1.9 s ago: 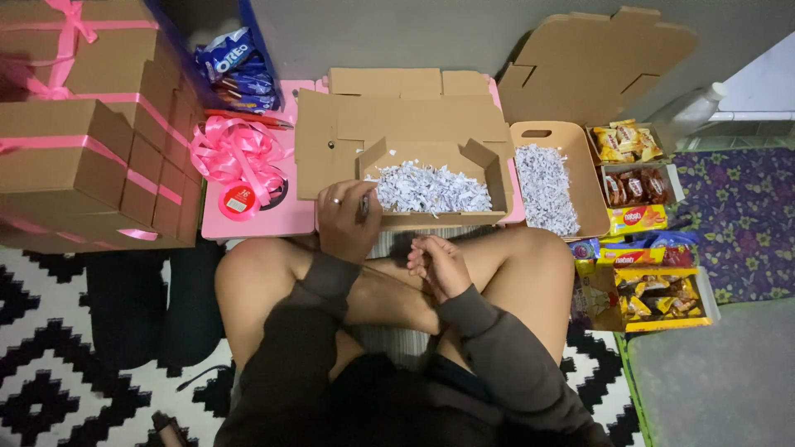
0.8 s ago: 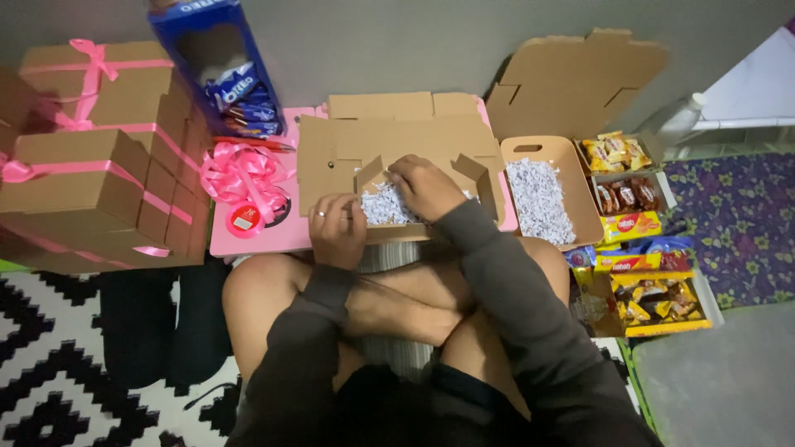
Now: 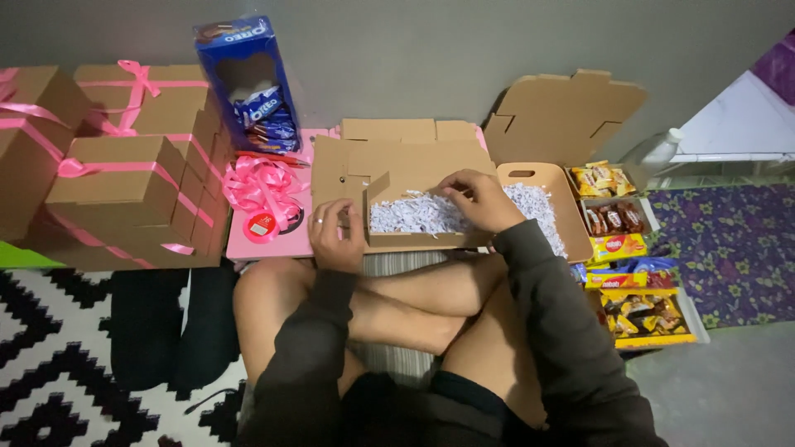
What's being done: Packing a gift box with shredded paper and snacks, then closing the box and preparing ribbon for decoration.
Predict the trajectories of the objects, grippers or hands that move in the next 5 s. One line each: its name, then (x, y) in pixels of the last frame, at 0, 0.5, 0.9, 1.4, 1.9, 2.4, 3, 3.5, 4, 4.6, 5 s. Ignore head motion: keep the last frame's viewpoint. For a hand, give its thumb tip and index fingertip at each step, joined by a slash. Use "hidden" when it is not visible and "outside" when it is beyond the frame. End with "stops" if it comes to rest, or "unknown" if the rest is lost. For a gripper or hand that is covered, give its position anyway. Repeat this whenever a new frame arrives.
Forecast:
left hand: (350, 208)/(351, 202) (311, 232)/(302, 226) (334, 228)/(323, 221) (360, 213)/(353, 209) (437, 219)/(431, 190) (423, 203)/(430, 179) (444, 214)/(440, 212) (453, 216)/(450, 206) (486, 220)/(478, 213) (475, 226)/(476, 224) (484, 201)/(485, 198)
right hand: (446, 191)/(440, 187) (475, 172)/(471, 168) (549, 164)/(549, 165) (548, 214)/(546, 212) (464, 203)/(455, 179) (477, 189)/(461, 181) (537, 235)/(550, 224) (531, 225)/(537, 218) (514, 238)/(519, 229) (504, 234)/(501, 224) (540, 208)/(543, 204)

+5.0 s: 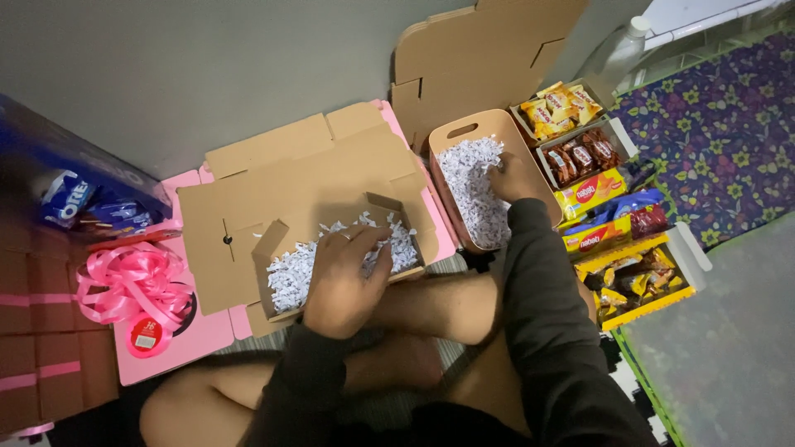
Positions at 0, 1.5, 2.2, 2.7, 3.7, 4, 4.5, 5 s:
handful of white shredded paper: (496, 165) (485, 164) (389, 209) (405, 205) (385, 219) stops
left hand: (388, 245)/(391, 236) (398, 244)/(398, 231) (388, 239)/(366, 217) (361, 244)/(365, 236) (376, 231)/(367, 218) (380, 231)/(384, 227) (379, 231)/(375, 221) (364, 236)/(358, 235)
right hand: (493, 167)/(496, 158) (495, 119)/(488, 144) (398, 173)/(391, 202) (421, 163)/(405, 188) (397, 174)/(384, 201) (394, 177)/(382, 204) (394, 180)/(379, 200) (393, 173)/(382, 197)

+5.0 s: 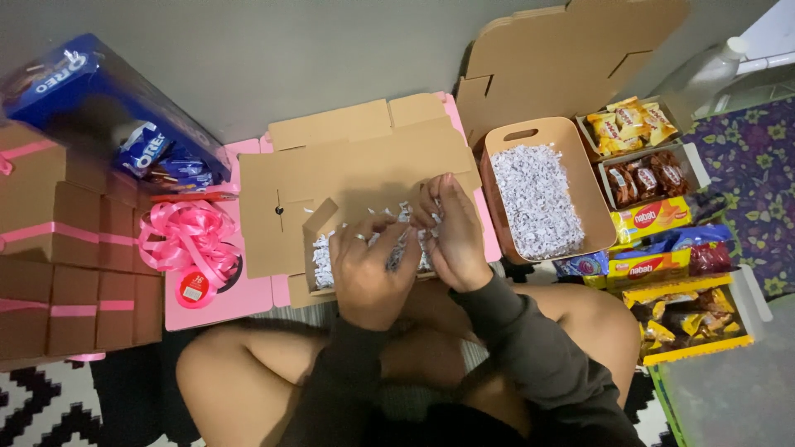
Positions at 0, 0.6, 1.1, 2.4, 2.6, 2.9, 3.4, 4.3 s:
handful of white shredded paper: (436, 214) (438, 215) (438, 199) (485, 220) (449, 231) (401, 232) (412, 203) (445, 197)
left hand: (414, 230)/(408, 229) (402, 225)/(410, 220) (436, 226)/(436, 206) (389, 326)/(388, 321) (403, 324)/(403, 312) (377, 262)/(387, 246) (362, 236)/(364, 223) (328, 249)/(328, 233)
right hand: (451, 171)/(437, 194) (457, 173)/(439, 190) (470, 169)/(434, 181) (488, 168)/(497, 211) (453, 176)/(460, 219) (388, 189)/(400, 182) (404, 205)/(413, 187) (437, 203)/(433, 200)

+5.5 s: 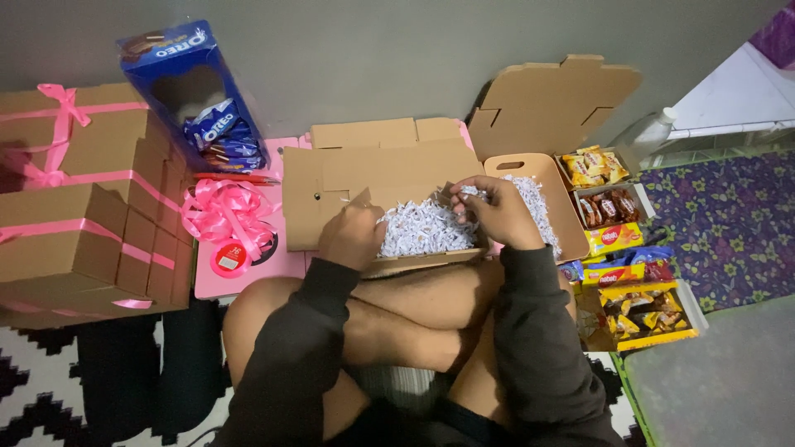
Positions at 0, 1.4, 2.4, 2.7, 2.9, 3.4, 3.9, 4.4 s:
handful of white shredded paper: (468, 192) (400, 198) (396, 204) (396, 199) (394, 201) (382, 202) (385, 228) hidden
left hand: (383, 221)/(381, 222) (383, 238)/(379, 231) (365, 213)/(361, 217) (369, 219)/(365, 222) (371, 221)/(366, 225) (368, 221)/(365, 225) (372, 209)/(370, 212) (407, 237)/(403, 212)
right hand: (458, 199)/(446, 192) (385, 201)/(382, 200) (382, 195)/(371, 195) (383, 199)/(372, 193) (385, 193)/(375, 189) (384, 191)/(366, 188) (387, 190)/(368, 178) (485, 221)/(486, 213)

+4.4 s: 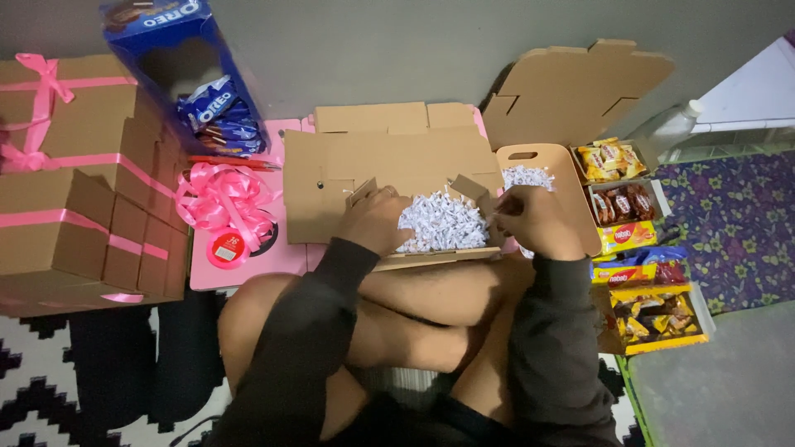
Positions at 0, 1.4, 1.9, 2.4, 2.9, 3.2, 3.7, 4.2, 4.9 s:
left hand: (414, 232)/(410, 204) (436, 235)/(413, 217) (434, 229)/(402, 219) (417, 216)/(410, 225) (416, 209)/(412, 207) (407, 204)/(399, 212) (397, 216)/(391, 223) (415, 218)/(408, 219) (341, 194)/(341, 189)
right hand: (497, 217)/(499, 208) (443, 217)/(439, 209) (459, 228)/(443, 212) (465, 214)/(440, 203) (437, 207)/(419, 201) (450, 215)/(426, 213) (427, 217)/(401, 210) (448, 203)/(419, 198) (465, 191)/(450, 188)

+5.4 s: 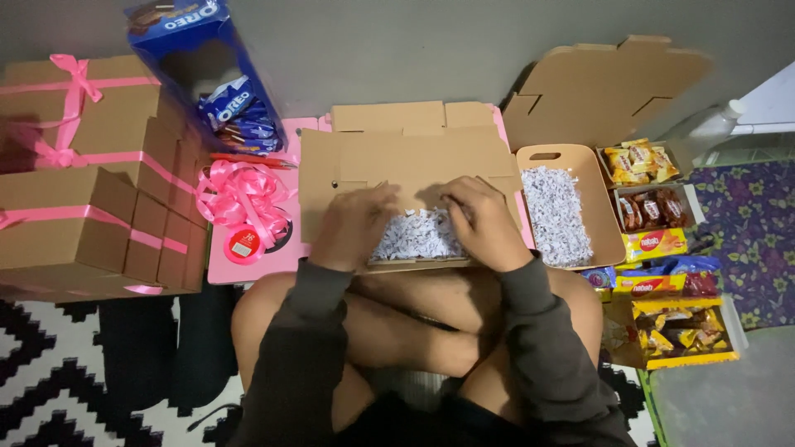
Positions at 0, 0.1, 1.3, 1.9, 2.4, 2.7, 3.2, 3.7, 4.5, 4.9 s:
small clump of white shredded paper: hidden hidden hidden hidden hidden hidden hidden (567, 217) (608, 201) (482, 185)
left hand: (396, 199)/(398, 199) (373, 190)/(369, 183) (359, 202)/(362, 197) (419, 229)/(410, 196) (440, 246)/(430, 213) (440, 236)/(433, 206) (438, 231)/(432, 211) (437, 231)/(429, 210) (431, 223)/(427, 208) (451, 223)/(438, 181)
right hand: (453, 203)/(436, 198) (433, 204)/(409, 199) (394, 214)/(380, 213) (457, 192)/(445, 187) (543, 230)/(573, 217) (534, 246)/(546, 243) (532, 238)/(544, 226) (560, 217)/(571, 214) (615, 179)/(612, 188) (481, 187)/(462, 186)

